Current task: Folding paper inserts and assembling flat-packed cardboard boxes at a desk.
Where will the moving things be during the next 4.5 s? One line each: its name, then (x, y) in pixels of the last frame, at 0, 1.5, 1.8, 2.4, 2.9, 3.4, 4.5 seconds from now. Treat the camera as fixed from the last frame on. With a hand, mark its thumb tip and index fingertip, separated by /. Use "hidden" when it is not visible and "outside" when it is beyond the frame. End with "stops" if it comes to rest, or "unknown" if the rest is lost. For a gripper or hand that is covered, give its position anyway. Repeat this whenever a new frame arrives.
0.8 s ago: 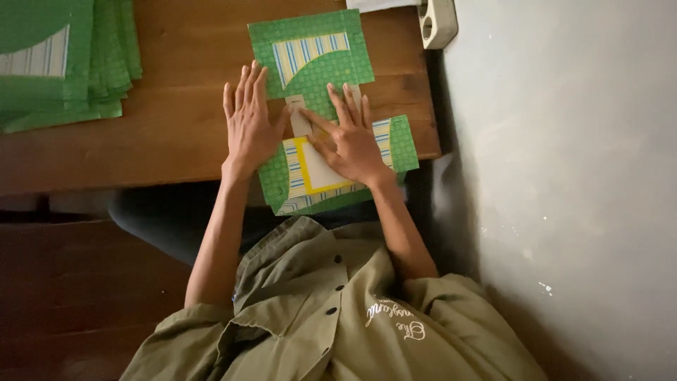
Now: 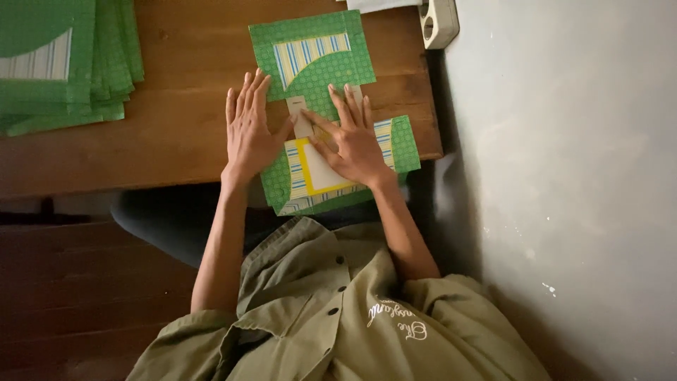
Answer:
green printed cardboard box blank: (326, 111) (328, 110) (327, 113) (315, 18) (316, 122) (312, 141) (311, 141)
left hand: (294, 115)/(269, 76) (304, 136)/(292, 100) (316, 134)/(287, 103) (205, 66)/(189, 30) (265, 166)/(269, 169) (277, 167)/(285, 165) (290, 171)/(292, 127)
right hand: (308, 140)/(303, 109) (366, 113)/(349, 85) (369, 113)/(365, 82) (426, 31)/(441, 24) (389, 147)/(376, 143) (371, 151)/(363, 155) (366, 141)/(364, 132)

